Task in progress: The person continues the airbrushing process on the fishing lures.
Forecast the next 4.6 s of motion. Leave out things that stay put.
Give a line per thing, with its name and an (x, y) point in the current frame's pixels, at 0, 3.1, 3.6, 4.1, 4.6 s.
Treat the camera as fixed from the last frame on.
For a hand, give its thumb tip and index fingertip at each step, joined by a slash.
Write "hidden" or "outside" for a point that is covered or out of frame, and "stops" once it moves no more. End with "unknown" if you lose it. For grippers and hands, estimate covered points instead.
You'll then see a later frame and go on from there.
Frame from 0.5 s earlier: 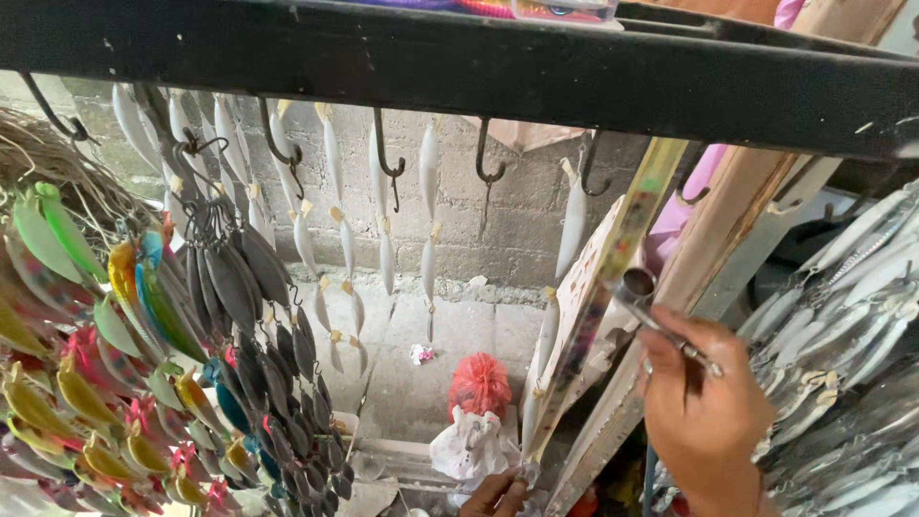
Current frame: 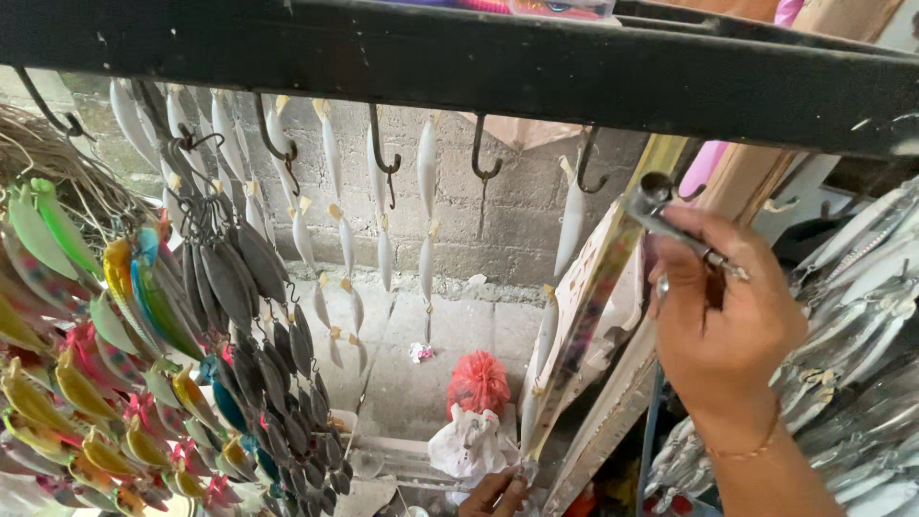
silver airbrush: (681, 233) (664, 458) (660, 460) (661, 454) (714, 401)
right hand: (678, 256)/(684, 235) (651, 472)/(639, 456) (649, 471)/(634, 455) (653, 479)/(652, 434) (712, 438)/(721, 385)

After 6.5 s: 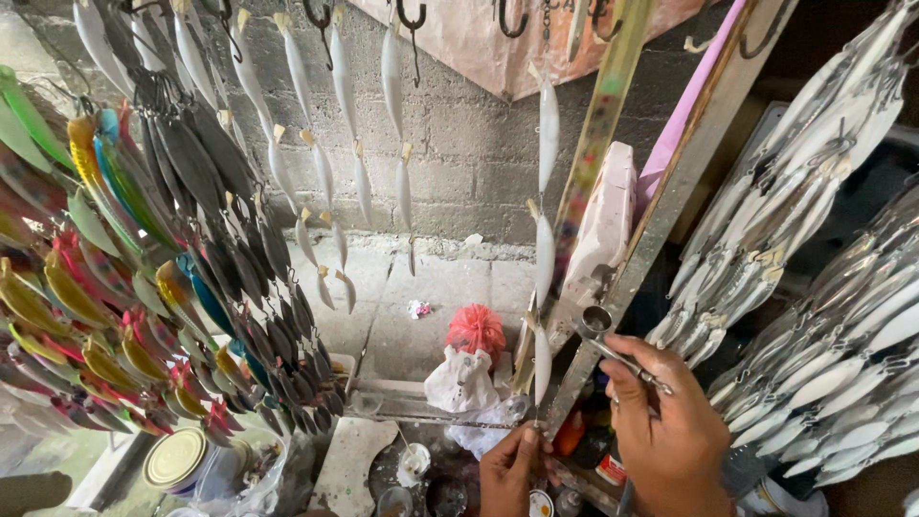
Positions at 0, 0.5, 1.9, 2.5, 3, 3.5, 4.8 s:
silver airbrush: (619, 355) (646, 317) (621, 350) (638, 323) (636, 279) (626, 288) (598, 399)
left hand: (534, 439)/(550, 440) (540, 444)/(543, 431) (536, 443)/(545, 433) (537, 444)/(543, 434) (538, 446)/(544, 432) (536, 444)/(549, 434) (530, 478)/(539, 459)
right hand: (615, 376)/(617, 348) (637, 340)/(648, 324) (612, 363)/(622, 338) (631, 353)/(646, 332) (624, 299)/(639, 271) (623, 300)/(638, 292) (585, 407)/(581, 406)

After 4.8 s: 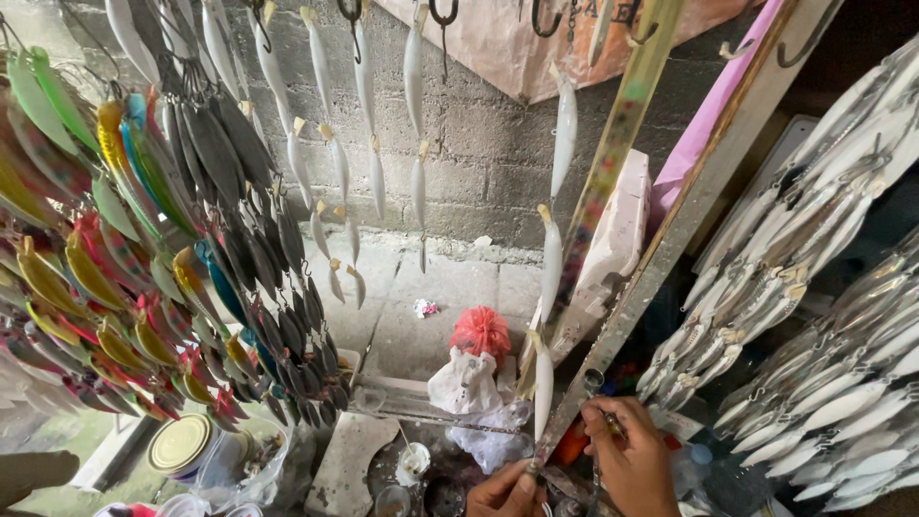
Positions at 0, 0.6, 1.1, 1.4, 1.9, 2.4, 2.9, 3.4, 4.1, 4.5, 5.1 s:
silver airbrush: (606, 411) (597, 411) (594, 413) (594, 415) (593, 415) (591, 416) (589, 418) (622, 403) (592, 463) (615, 402) (629, 400)
left hand: (532, 487)/(542, 469) (541, 490)/(543, 464) (519, 472)/(553, 472) (513, 473)/(549, 469) (507, 472)/(545, 469) (504, 467)/(542, 478) (512, 450)/(516, 435) (527, 446)/(529, 433) (535, 446)/(542, 440) (534, 445)/(547, 455) (534, 442)/(547, 471)
right hand: (593, 419)/(588, 417) (584, 421)/(579, 417) (580, 421)/(577, 417) (580, 422)/(574, 417) (580, 424)/(573, 418) (578, 424)/(570, 420) (575, 435)/(569, 420) (619, 421)/(616, 394) (593, 477)/(592, 451) (614, 426)/(619, 397) (619, 425)/(626, 397)

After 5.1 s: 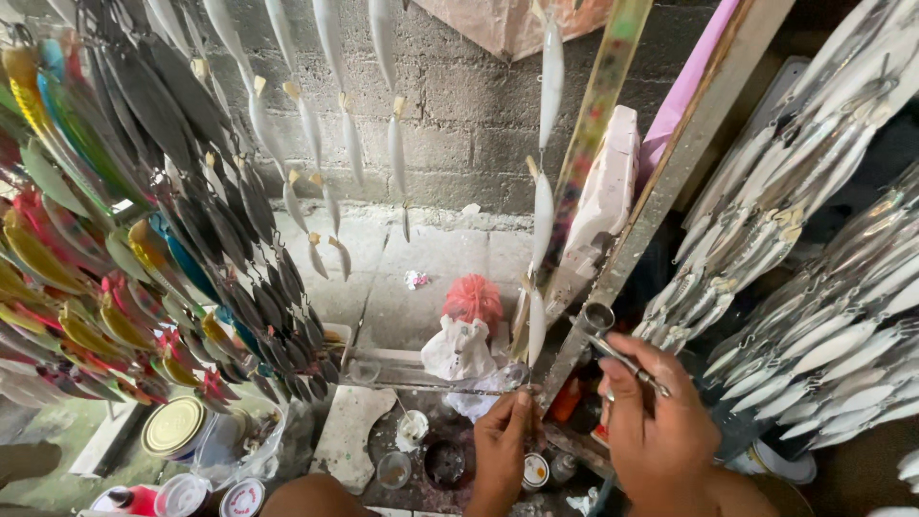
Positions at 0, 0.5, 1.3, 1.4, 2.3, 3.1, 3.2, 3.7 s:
silver airbrush: (620, 355) (611, 405) (630, 370) (633, 359) (620, 412) (595, 430) (609, 401) (600, 428)
left hand: (527, 403)/(541, 430) (528, 403)/(544, 426) (535, 407)/(543, 409) (534, 408)/(541, 406) (530, 406)/(545, 415) (533, 409)/(542, 403) stops
right hand: (610, 380)/(617, 351) (608, 426)/(611, 398) (621, 383)/(631, 357) (618, 373)/(624, 346) (610, 434)/(613, 405) (593, 446)/(598, 424) (606, 421)/(612, 399) (601, 448)/(604, 421)

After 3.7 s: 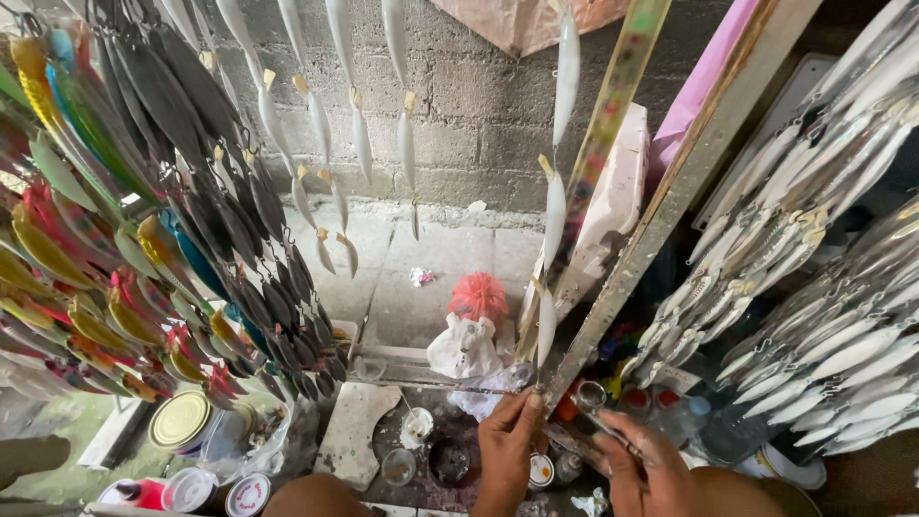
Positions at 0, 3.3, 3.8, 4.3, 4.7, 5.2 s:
silver airbrush: (610, 428) hidden hidden (473, 343) stops
string of three white lures: (553, 215) hidden hidden (511, 213) stops
dark pliers: hidden hidden hidden (631, 22) (597, 16) (597, 10)

